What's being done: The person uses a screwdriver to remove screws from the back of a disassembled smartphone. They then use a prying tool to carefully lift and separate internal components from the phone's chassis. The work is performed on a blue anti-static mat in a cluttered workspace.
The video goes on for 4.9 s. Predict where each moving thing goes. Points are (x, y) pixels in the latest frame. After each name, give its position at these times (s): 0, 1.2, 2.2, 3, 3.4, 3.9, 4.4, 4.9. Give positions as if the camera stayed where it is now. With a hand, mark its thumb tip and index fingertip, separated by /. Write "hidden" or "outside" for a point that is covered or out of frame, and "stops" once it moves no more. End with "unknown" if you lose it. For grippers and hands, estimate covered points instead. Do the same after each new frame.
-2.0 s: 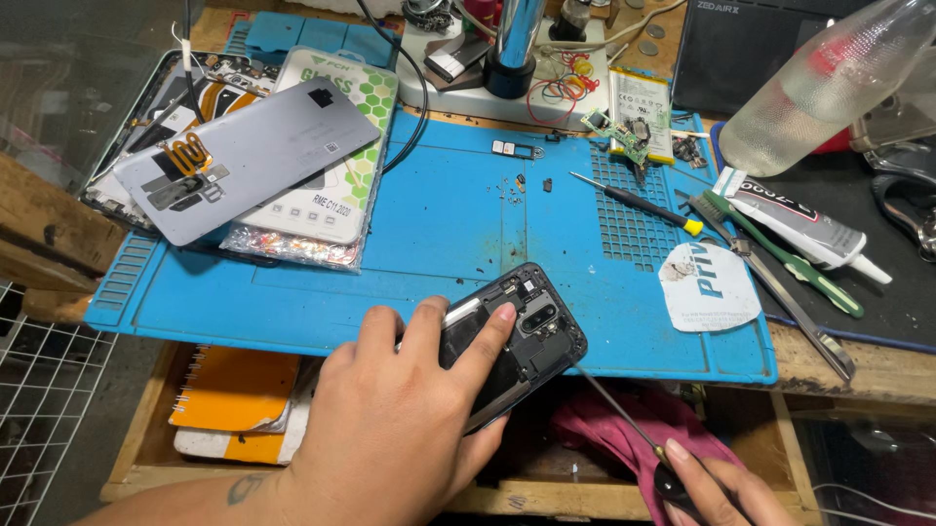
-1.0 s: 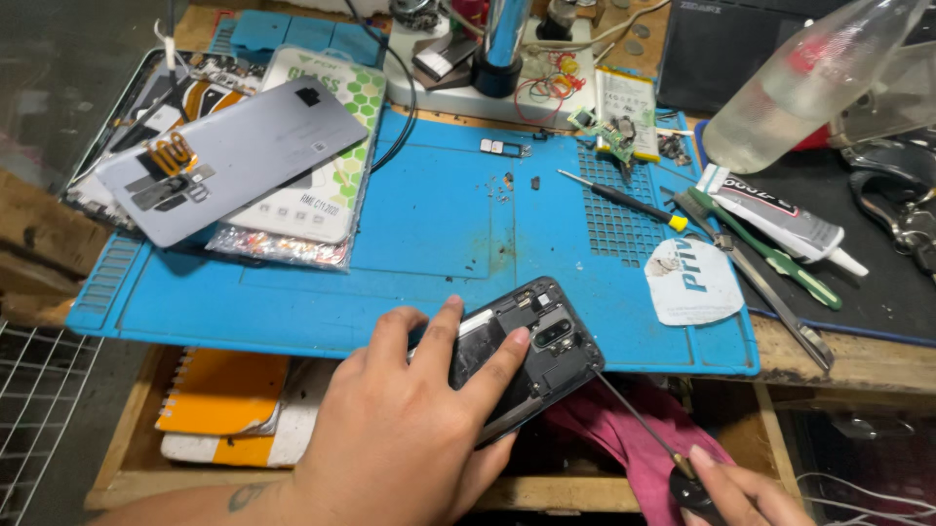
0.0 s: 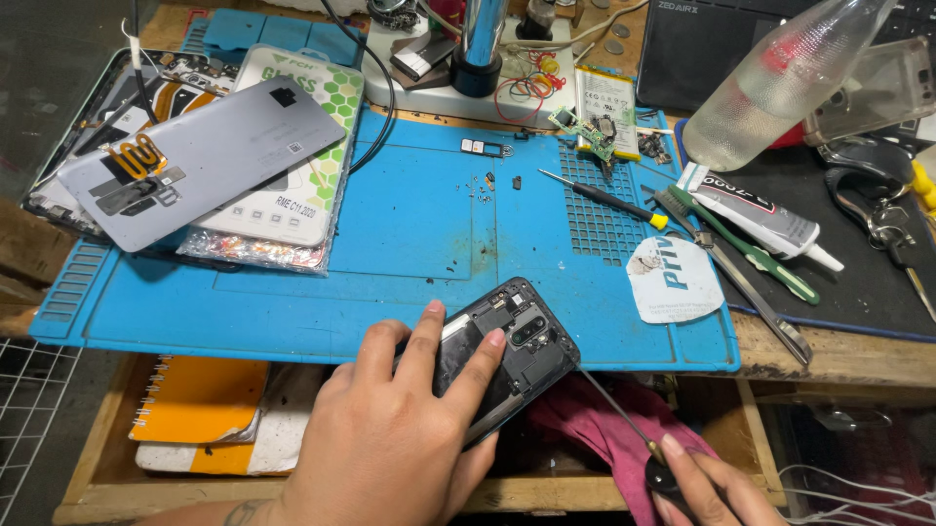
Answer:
opened black smartphone with blue frame: (468, 368) (467, 376) (461, 311) (461, 311) (461, 311) (467, 304) (462, 303) (459, 303)
motorized rotary tool with thin metal shaft: (660, 459) (673, 442) (602, 439) (564, 455) (682, 430) (695, 429) (698, 415) (704, 413)
left hand: (482, 445)/(499, 340) (476, 443)/(499, 345) (557, 412)/(585, 389) (473, 394)/(488, 382) (440, 473)/(447, 447) (525, 367)/(592, 329) (525, 373)/(595, 339) (524, 370)/(597, 336)
right hand: (654, 488)/(668, 444) (682, 487)/(685, 434) (612, 430)/(595, 408) (618, 450)/(597, 411) (686, 475)/(673, 419) (712, 482)/(695, 426) (732, 481)/(696, 416) (742, 478)/(706, 417)

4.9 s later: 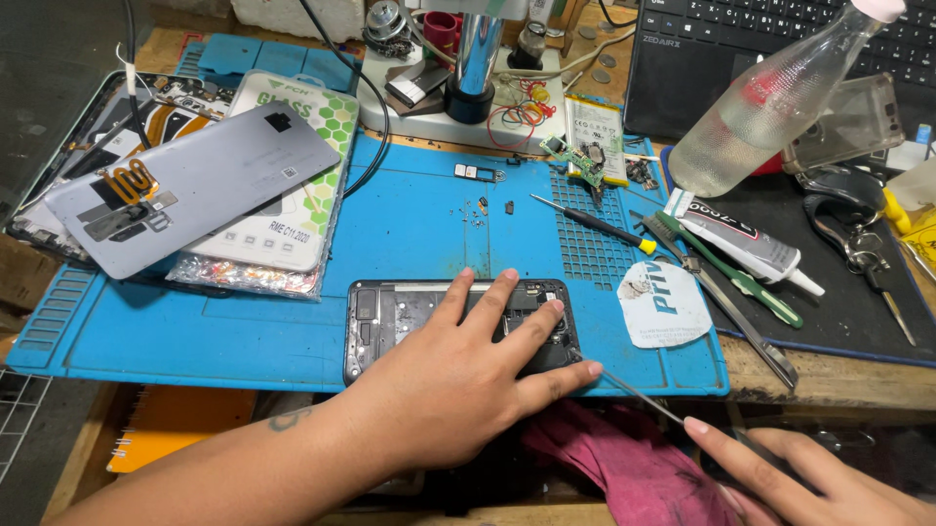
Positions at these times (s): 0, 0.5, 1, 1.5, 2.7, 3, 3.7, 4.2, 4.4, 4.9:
motorized rotary tool with thin metal shaft: (702, 437) (710, 445) (710, 443) (704, 436) (704, 434) (706, 426) (734, 478) stops
left hand: (527, 399)/(599, 364) (528, 399)/(605, 367) (531, 396)/(603, 364) (530, 399)/(602, 370) (526, 401)/(599, 361) (523, 402)/(603, 366) (572, 378)/(569, 370) (576, 360)/(566, 346) (586, 365)/(565, 345) (561, 416)/(574, 381)
right hand: (741, 503)/(704, 442) (730, 493)/(706, 435) (732, 495)/(711, 436) (736, 505)/(703, 436) (736, 494)/(704, 435) (723, 483)/(704, 424) outside/(760, 454) outside/(753, 451) outside/(752, 452) outside/(756, 454)

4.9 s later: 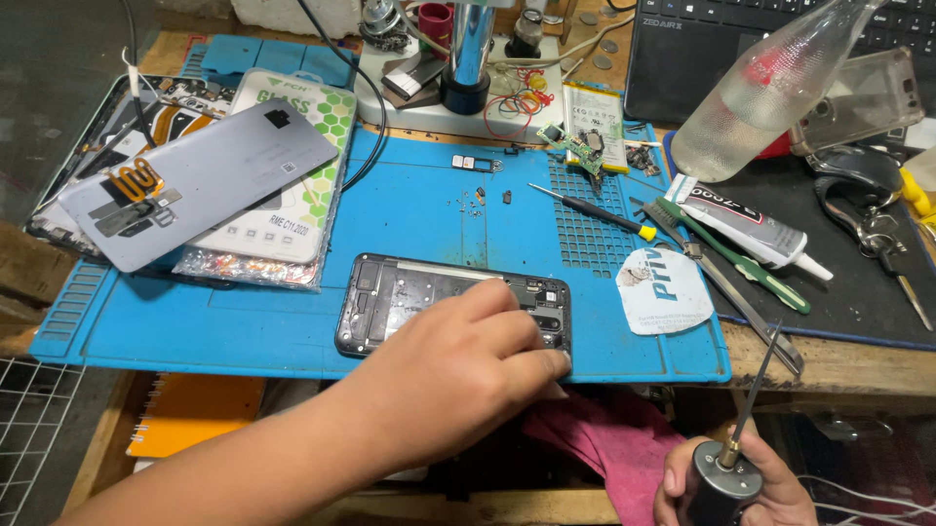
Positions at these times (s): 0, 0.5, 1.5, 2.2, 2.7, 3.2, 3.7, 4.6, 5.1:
opened black smartphone with blue frame: (453, 313) (456, 318) (456, 318) (456, 318) (456, 318) (448, 330) (488, 371) (426, 486) (431, 486)
motorized rotary tool with thin metal shaft: (728, 457) (722, 462) (717, 457) (719, 468) (703, 467) (703, 464) (642, 438) (605, 486) (619, 478)
left hand: (548, 398)/(561, 364) (551, 397)/(548, 374) (544, 405)/(560, 367) (558, 399)/(562, 373) (537, 388)/(537, 336) (456, 392)/(491, 269) (476, 416)/(471, 364) outside/(472, 382) (455, 488)/(479, 387)
right hand: (749, 520)/(751, 438) (750, 518)/(739, 439) (748, 522)/(736, 443) (750, 524)/(734, 447) (710, 523)/(715, 449) (709, 437)/(665, 472) (673, 416)/(642, 443) (628, 459)/(634, 477) (634, 457)/(641, 471)

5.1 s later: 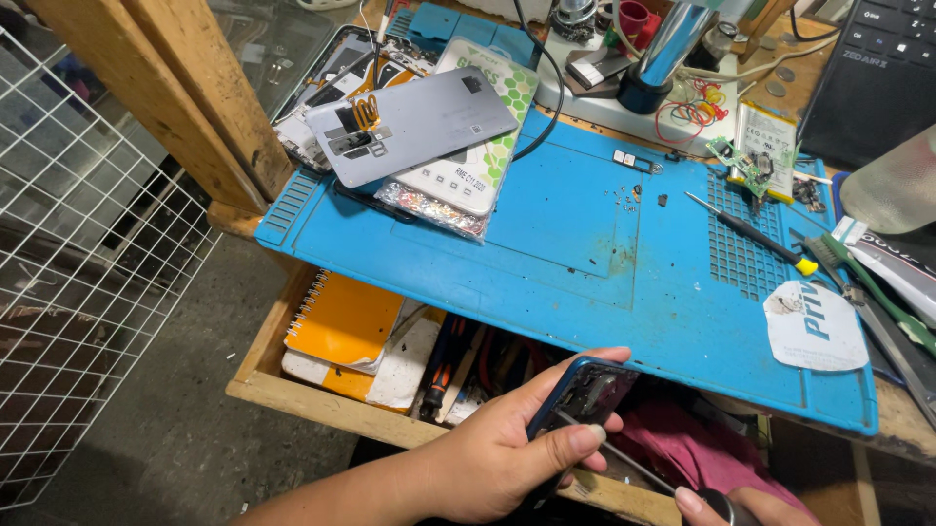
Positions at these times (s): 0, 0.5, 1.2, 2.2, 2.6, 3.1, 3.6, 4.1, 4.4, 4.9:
motorized rotary tool with thin metal shaft: (693, 500) (698, 499) (695, 492) (689, 489) (680, 492) (674, 491) (683, 496) (715, 500) (715, 512) (715, 510)
left hand: (592, 437)/(615, 357) (589, 430)/(616, 359) (586, 417)/(619, 368) (589, 419)/(616, 363) (591, 429)/(617, 362) (588, 431)/(614, 362) (596, 435)/(622, 363) (615, 441)/(647, 372) (620, 451)/(646, 375) (619, 449)/(642, 373)
right hand: (718, 483)/(718, 500) (712, 484)/(718, 499) (709, 482)/(719, 494) (699, 487)/(715, 491) (688, 489)/(707, 490) (682, 490)/(704, 487) (684, 492)/(712, 498) (710, 497)/(742, 511) (709, 500)/(744, 516) (708, 508)/outside

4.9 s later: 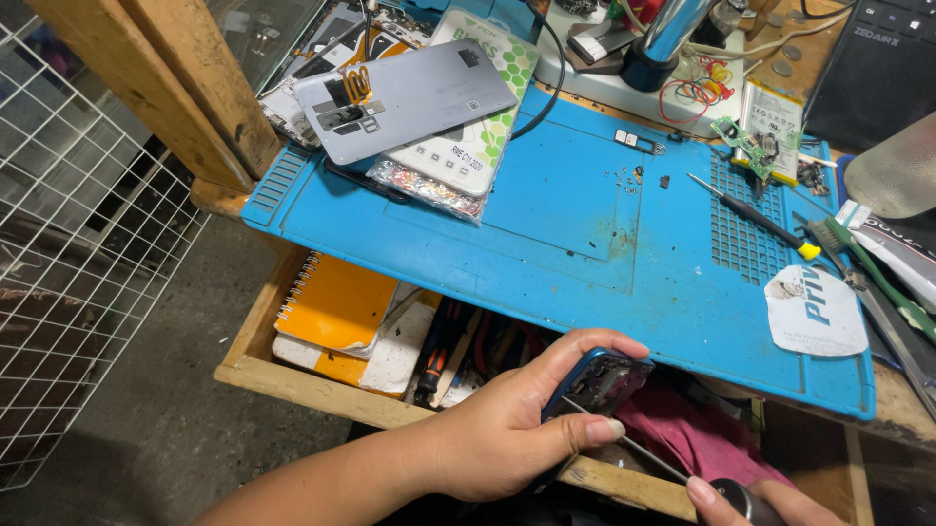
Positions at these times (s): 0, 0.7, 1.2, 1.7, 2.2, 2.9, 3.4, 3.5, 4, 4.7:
opened black smartphone with blue frame: (575, 418) (574, 419) (567, 418) (562, 416) (560, 417) (581, 438) (594, 453) stops
motorized rotary tool with thin metal shaft: (706, 491) (704, 497) (680, 483) (659, 475) (653, 477) (745, 466) (724, 443) (724, 449) (714, 445) (695, 418)
left hand: (615, 431)/(641, 355) (613, 434)/(640, 359) (602, 426)/(630, 353) (594, 415)/(621, 349) (591, 435)/(618, 346) (599, 421)/(615, 346) (552, 413)/(558, 375) (544, 409)/(550, 378) (541, 414)/(536, 398) (588, 464)/(610, 375)
right hand: (700, 489)/(734, 513) (695, 489)/(732, 509) (682, 492)/(703, 481) (679, 505)/(664, 473) (668, 503)/(663, 475) (674, 495)/(691, 451) (630, 490)/(638, 431) (623, 491)/(633, 434) (618, 491)/(633, 447) (623, 485)/(635, 431)

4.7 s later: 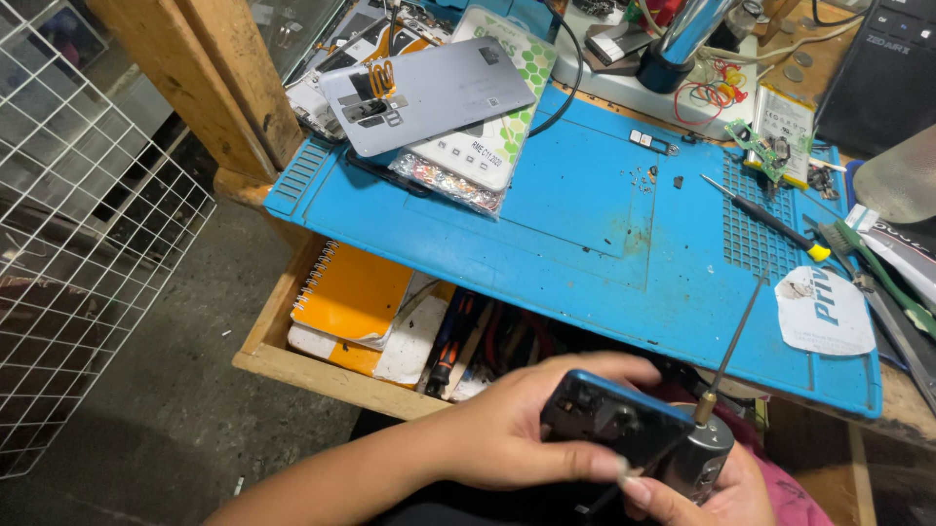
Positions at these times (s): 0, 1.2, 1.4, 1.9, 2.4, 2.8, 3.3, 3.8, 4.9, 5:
opened black smartphone with blue frame: (600, 446) (555, 429) (555, 429) (556, 432) stops
motorized rotary tool with thin metal shaft: (702, 416) (631, 461) (628, 463) (627, 465) (629, 468) (631, 469) (633, 470) (636, 471) (654, 469) (655, 470)
left hand: (603, 457)/(623, 370) (578, 396)/(587, 330) (577, 392)/(590, 335) (577, 396)/(594, 347) (579, 399)/(593, 350) (582, 402)/(592, 347) (585, 405)/(597, 350) (589, 408)/(599, 354) (597, 422)/(605, 356) (597, 422)/(605, 357)
right hand: (631, 482)/(643, 430) (639, 486)/(638, 459) (637, 492)/(632, 461) (633, 491)/(634, 466) (635, 487)/(641, 467) (636, 487)/(647, 469) (638, 487)/(649, 470) (636, 489)/(650, 470) (657, 490)/(671, 466) (659, 498)/(666, 466)

